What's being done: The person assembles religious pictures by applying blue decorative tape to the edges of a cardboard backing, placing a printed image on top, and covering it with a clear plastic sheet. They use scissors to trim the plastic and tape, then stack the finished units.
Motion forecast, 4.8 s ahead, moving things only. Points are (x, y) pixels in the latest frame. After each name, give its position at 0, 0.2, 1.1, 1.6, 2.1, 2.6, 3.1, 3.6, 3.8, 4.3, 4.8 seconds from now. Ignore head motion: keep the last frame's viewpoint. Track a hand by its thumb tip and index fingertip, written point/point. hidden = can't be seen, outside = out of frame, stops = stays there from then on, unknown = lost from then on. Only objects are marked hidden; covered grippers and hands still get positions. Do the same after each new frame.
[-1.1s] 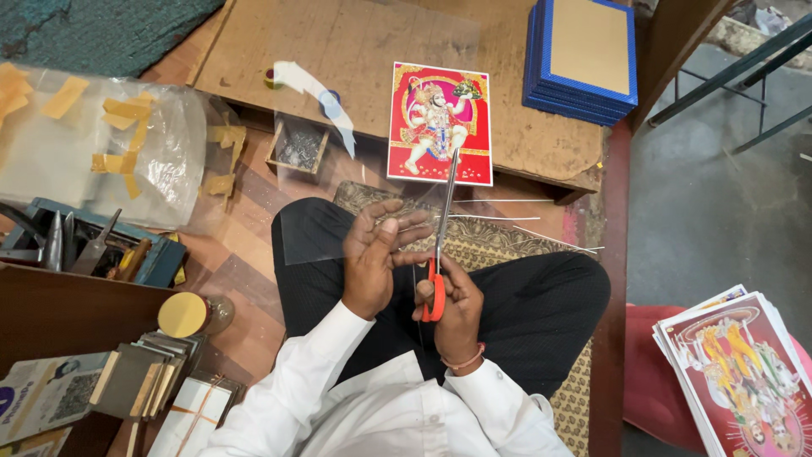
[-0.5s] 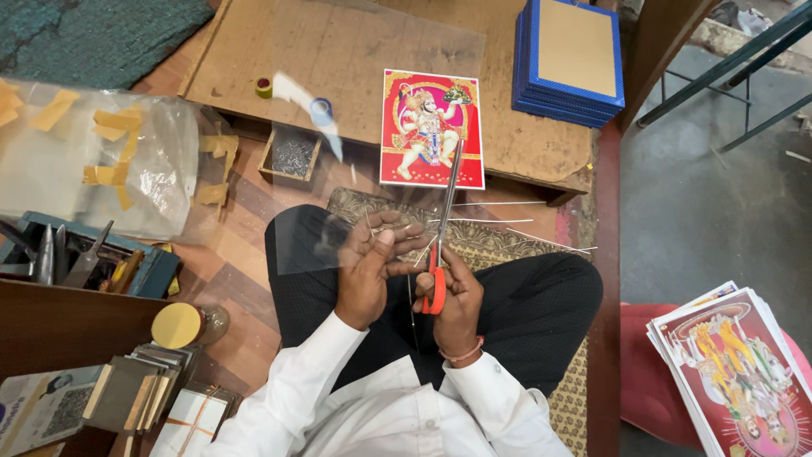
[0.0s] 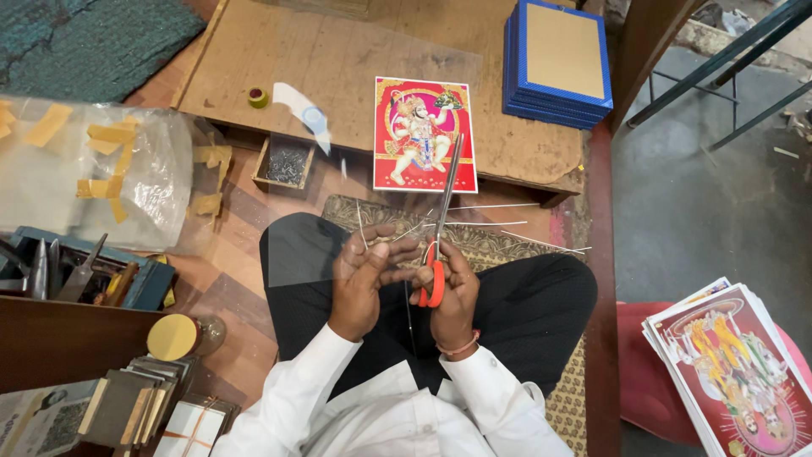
orange-handled scissors: (436, 244) (436, 243) (451, 233) (453, 232) (460, 232) (467, 230) (508, 240) (421, 266) (419, 258) stops
clear plastic sheet: (368, 159) (370, 158) (379, 162) (378, 165) (374, 202) (380, 207) (362, 186) (422, 151) (422, 143) (423, 137) (424, 145)
left hand: (381, 244)/(391, 229) (382, 243)/(392, 229) (386, 256)/(397, 240) (386, 263)/(399, 248) (381, 277)/(395, 265) (379, 286)/(394, 275) (371, 269)/(381, 257) (414, 193)/(422, 185) (435, 184)/(442, 179) (450, 176)/(455, 187) (385, 205)/(384, 166)
right hand: (425, 269)/(431, 239) (424, 268)/(433, 238) (439, 253)/(444, 229) (438, 253)/(448, 229) (444, 253)/(452, 227) (452, 251)/(456, 227) (496, 246)/(486, 253) (424, 273)/(427, 267) (436, 260)/(435, 251) (468, 208)/(476, 175) (460, 214)/(469, 182)

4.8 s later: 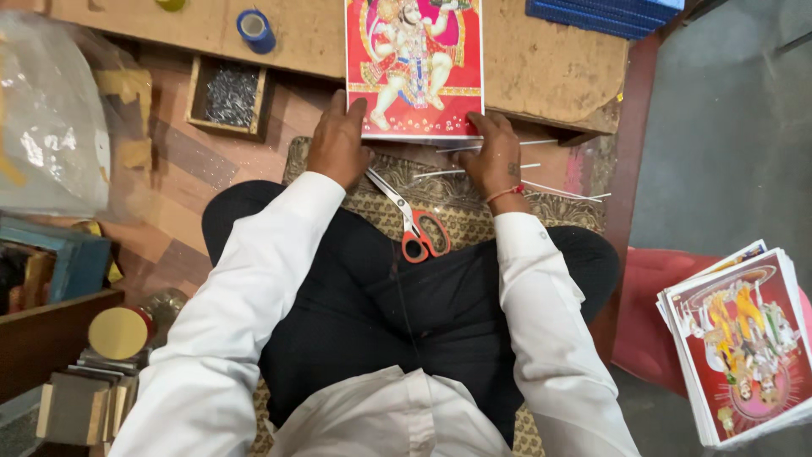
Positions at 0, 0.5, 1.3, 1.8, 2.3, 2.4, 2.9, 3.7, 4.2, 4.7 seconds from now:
orange-handled scissors: (409, 216) (409, 216) (409, 216) (409, 216) (409, 216) (409, 216) (409, 216) (409, 216) (403, 203) (407, 195)
clear plastic sheet: (415, 66) (414, 73) (414, 62) (413, 56) (413, 56) (413, 54) (414, 53) (413, 46) stops
left hand: (365, 150)/(361, 99) (362, 140)/(360, 131) (368, 138)/(361, 130) (365, 133)/(361, 130) (362, 132)/(360, 132) (364, 131)/(360, 131) (364, 128)/(362, 124) (323, 94)/(295, 64) (271, 46)/(257, 22) (287, 45)/(265, 10)
right hand: (459, 158)/(473, 117) (469, 146)/(481, 115) (463, 143)/(481, 115) (468, 135)/(484, 113) (473, 134)/(482, 122) (473, 134)/(483, 122) (473, 130)/(485, 117) (460, 151)/(467, 140) (395, 210)/(404, 195) (411, 197)/(419, 187)

